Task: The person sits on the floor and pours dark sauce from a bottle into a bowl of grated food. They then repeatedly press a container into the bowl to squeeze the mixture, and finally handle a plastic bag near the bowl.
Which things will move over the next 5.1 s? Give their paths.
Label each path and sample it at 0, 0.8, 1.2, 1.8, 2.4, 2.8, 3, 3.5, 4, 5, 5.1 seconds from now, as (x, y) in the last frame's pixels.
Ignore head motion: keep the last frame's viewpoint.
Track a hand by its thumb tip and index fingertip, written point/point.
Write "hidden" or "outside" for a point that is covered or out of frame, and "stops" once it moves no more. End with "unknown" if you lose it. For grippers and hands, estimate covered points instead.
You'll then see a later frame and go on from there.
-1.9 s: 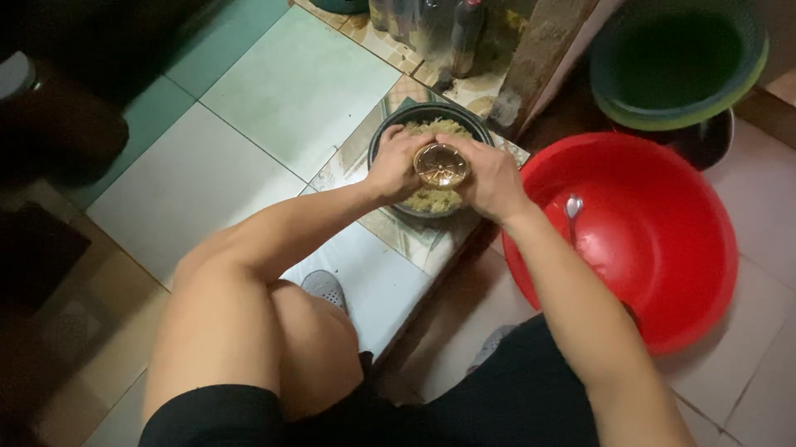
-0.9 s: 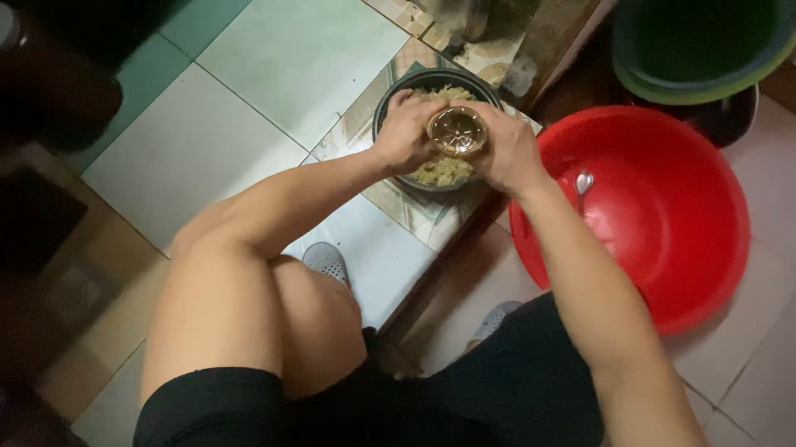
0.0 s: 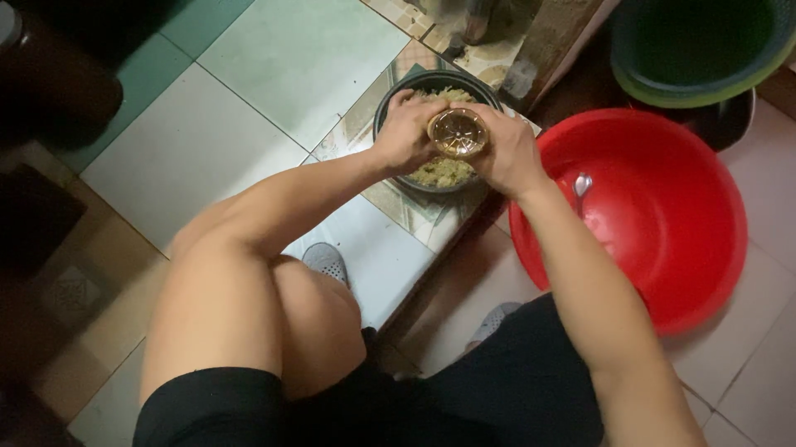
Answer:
right hand: (456, 141)/(457, 105) (440, 154)/(458, 101) (456, 142)/(459, 107) (459, 141)/(458, 107) (458, 143)/(457, 110) (458, 144)/(459, 107) (457, 142)/(458, 108) (443, 154)/(456, 103) (449, 148)/(457, 109) (455, 143)/(460, 109) (453, 142)/(458, 109)

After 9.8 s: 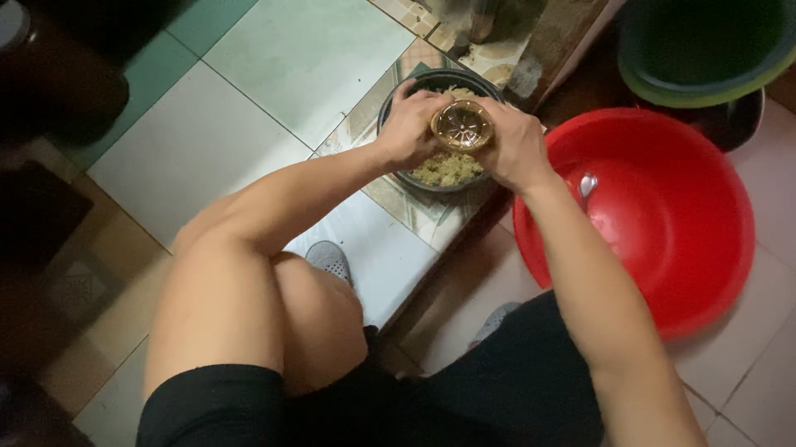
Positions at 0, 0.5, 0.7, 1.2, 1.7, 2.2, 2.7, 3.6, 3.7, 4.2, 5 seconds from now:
left hand: (451, 144)/(456, 108) (452, 142)/(457, 110) (452, 144)/(458, 111) (456, 137)/(457, 110) (449, 147)/(458, 100) (452, 142)/(458, 107) (451, 145)/(458, 107) (448, 147)/(457, 108) (449, 146)/(457, 108) (452, 145)/(463, 93) (457, 143)/(466, 95)
right hand: (465, 135)/(462, 101) (464, 135)/(465, 102) (464, 135)/(465, 102) (464, 131)/(461, 101) (445, 149)/(460, 96) (457, 137)/(465, 97) (464, 134)/(464, 98) (462, 134)/(467, 98) (463, 134)/(467, 99) (447, 144)/(463, 94) (467, 131)/(471, 101)

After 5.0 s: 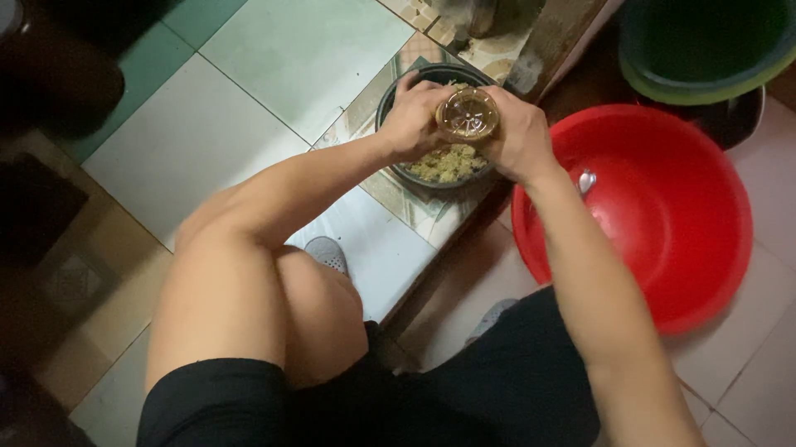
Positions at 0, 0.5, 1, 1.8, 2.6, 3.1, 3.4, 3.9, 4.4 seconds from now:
right hand: (469, 127)/(473, 95) (467, 125)/(471, 97) (466, 127)/(470, 99) (451, 138)/(470, 85) (462, 128)/(472, 95) (471, 121)/(475, 93) (471, 123)/(473, 97) (471, 122)/(468, 92) (465, 132)/(469, 91)

